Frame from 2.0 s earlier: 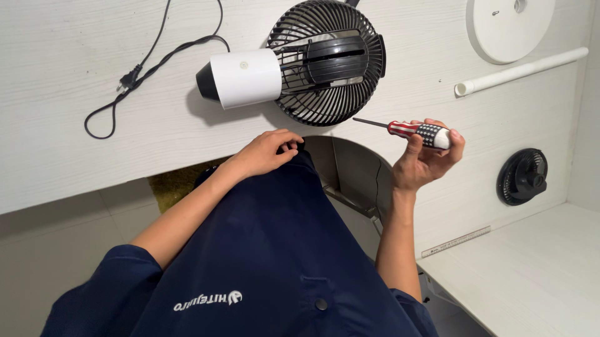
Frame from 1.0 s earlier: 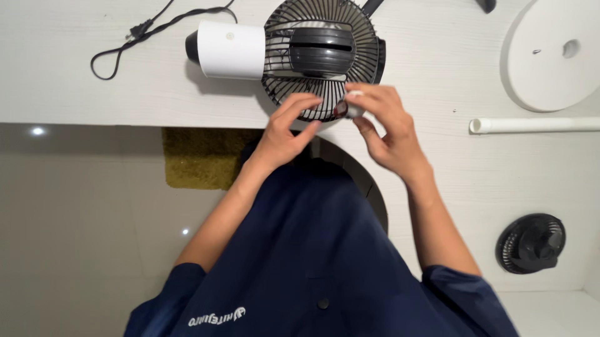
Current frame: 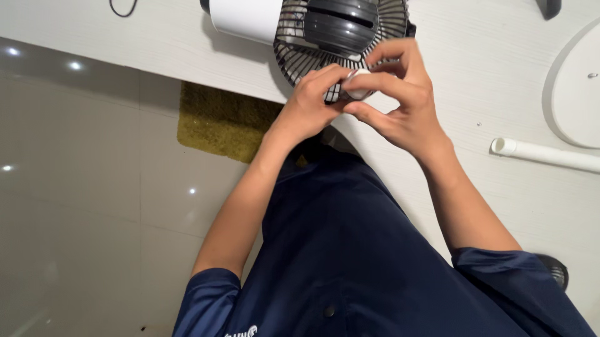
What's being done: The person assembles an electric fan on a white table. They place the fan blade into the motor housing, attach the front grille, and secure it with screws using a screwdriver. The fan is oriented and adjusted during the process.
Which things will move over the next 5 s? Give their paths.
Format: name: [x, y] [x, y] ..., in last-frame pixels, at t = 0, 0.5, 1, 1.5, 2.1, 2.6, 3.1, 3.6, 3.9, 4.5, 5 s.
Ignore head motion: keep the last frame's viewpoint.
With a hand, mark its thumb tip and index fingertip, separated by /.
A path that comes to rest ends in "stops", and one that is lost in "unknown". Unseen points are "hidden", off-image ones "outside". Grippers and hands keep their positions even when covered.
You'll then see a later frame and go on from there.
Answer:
flag-patterned screwdriver: [352, 86] [360, 85] [355, 85] [352, 72] [354, 73] [354, 65] [356, 65] [357, 66] [358, 67] stops
left hand: [358, 104]/[357, 75] [362, 101]/[360, 76] [358, 101]/[357, 75] [359, 90]/[354, 68] [349, 80]/[346, 72] [354, 89]/[358, 63] [359, 83]/[353, 70] [361, 82]/[353, 66] [361, 81]/[351, 69] [361, 81]/[350, 68] [351, 82]/[351, 70]
right hand: [344, 103]/[345, 80] [351, 102]/[351, 78] [344, 106]/[353, 68] [355, 89]/[355, 62] [338, 101]/[354, 54] [364, 75]/[350, 54] [350, 82]/[355, 50] [346, 84]/[361, 47] [350, 81]/[361, 52] [351, 88]/[353, 60] [342, 95]/[356, 57]

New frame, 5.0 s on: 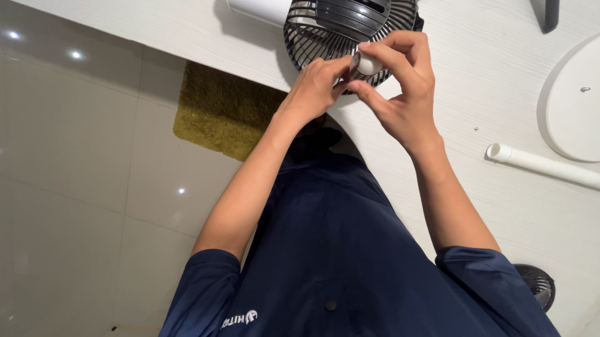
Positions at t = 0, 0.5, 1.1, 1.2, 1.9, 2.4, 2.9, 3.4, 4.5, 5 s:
flag-patterned screwdriver: [362, 66] [362, 64] [356, 65] [354, 68] [357, 67] [357, 68] [362, 66] [363, 66] [362, 70] [350, 78]
left hand: [351, 82]/[352, 69] [352, 79]/[354, 65] [353, 85]/[354, 61] [349, 85]/[355, 60] [345, 82]/[343, 74] [349, 83]/[345, 72] [349, 83]/[344, 76] [349, 82]/[344, 76] [354, 89]/[350, 79] [371, 93]/[361, 89]
right hand: [346, 84]/[363, 46] [362, 72]/[367, 43] [360, 76]/[357, 44] [348, 77]/[351, 45] [355, 77]/[356, 42] [354, 79]/[361, 43] [355, 76]/[367, 42] [357, 76]/[368, 41] [391, 75]/[403, 40] [367, 116]/[370, 95]

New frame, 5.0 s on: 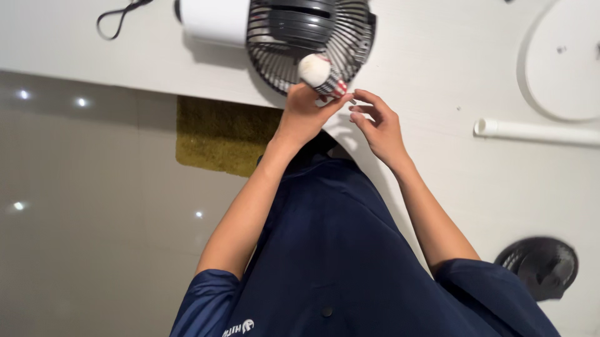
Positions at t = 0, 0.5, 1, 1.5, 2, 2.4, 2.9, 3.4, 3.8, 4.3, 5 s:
flag-patterned screwdriver: [327, 83] [344, 69] [344, 81] [340, 83] [338, 85] [339, 86] [342, 87] [351, 90] [350, 94] [374, 84] [380, 54]
small metal screw: [458, 109] [458, 109] hidden hidden hidden [453, 51] [457, 47] [454, 50] [451, 53] stops
small metal screw: [353, 101] hidden hidden hidden [444, 57] stops
left hand: [350, 96]/[340, 92] [370, 90]/[362, 87] [363, 100]/[356, 96] [358, 102]/[350, 98] [354, 104]/[348, 98] [355, 104]/[349, 98] [358, 106]/[352, 99] [365, 107]/[360, 100] [363, 112]/[359, 106] [371, 106]/[372, 96] [256, 80]/[244, 62]
right hand: [354, 115]/[355, 93] [393, 116]/[392, 116] [436, 107]/[437, 107] [439, 104]/[439, 103] [452, 64]/[450, 59] [450, 61]/[452, 54] [449, 54]/[450, 55] [448, 57]/[449, 54] [454, 52]/[460, 50] [403, 70]/[421, 27] [374, 61]/[422, 36]

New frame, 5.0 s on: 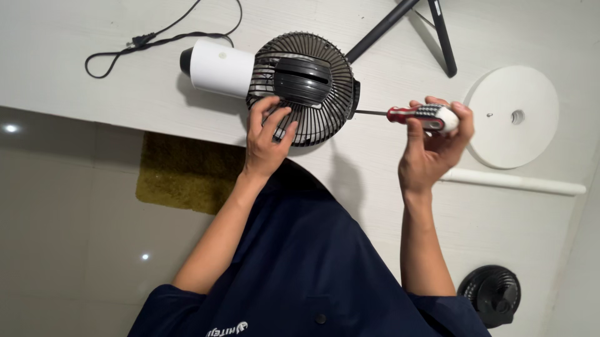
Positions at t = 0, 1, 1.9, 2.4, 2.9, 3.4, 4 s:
flag-patterned screwdriver: [416, 116] [373, 97] [357, 89] [361, 82] [366, 78] [365, 77] [361, 78]
left hand: [294, 124]/[287, 109] [359, 111]/[369, 82] [356, 101]/[358, 80] [353, 95]/[360, 82] [349, 95]/[368, 58] [352, 89]/[366, 60] [358, 96]/[365, 59]
right hand: [410, 120]/[452, 108] [362, 92]/[384, 73] [351, 102]/[355, 65] [375, 80]/[370, 61] [378, 72]/[373, 60] [375, 70]/[372, 59] [372, 70]/[368, 60]

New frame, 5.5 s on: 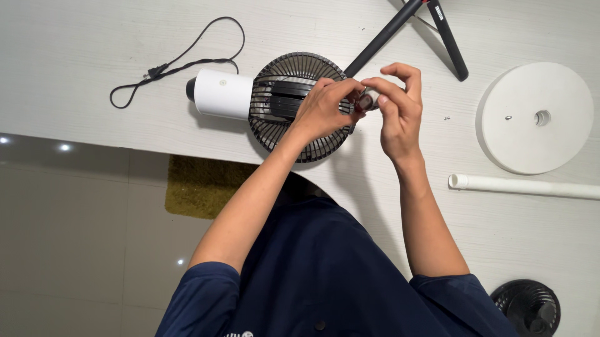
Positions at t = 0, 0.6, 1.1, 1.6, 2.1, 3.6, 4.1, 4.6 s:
right hand: [380, 93]/[366, 87] [366, 99]/[368, 90] [381, 97]/[372, 88] [388, 91]/[375, 87] [378, 98]/[372, 89] [381, 96]/[376, 85] [385, 95]/[377, 83] [382, 95]/[380, 80]

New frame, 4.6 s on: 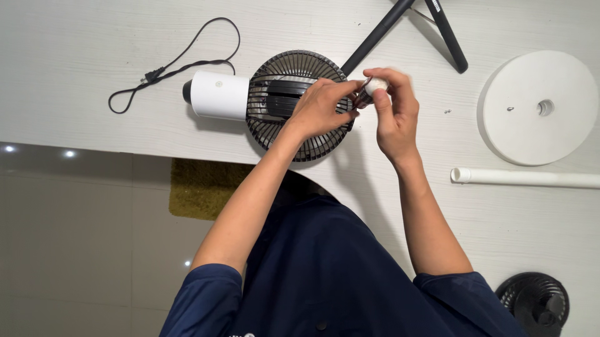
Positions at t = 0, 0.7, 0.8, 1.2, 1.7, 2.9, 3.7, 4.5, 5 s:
left hand: [356, 116]/[362, 88] [359, 115]/[365, 88] [356, 117]/[356, 97] [357, 113]/[362, 89] [359, 113]/[366, 88] [359, 114]/[358, 99] [362, 119]/[365, 88] [361, 117]/[356, 103] [359, 115]/[361, 96]
right hand: [377, 90]/[375, 74] [367, 99]/[363, 86] [353, 105]/[358, 85] [373, 94]/[367, 86] [371, 96]/[363, 86] [364, 98]/[360, 87] [373, 100]/[363, 93] [372, 94]/[364, 83] [366, 94]/[372, 71]

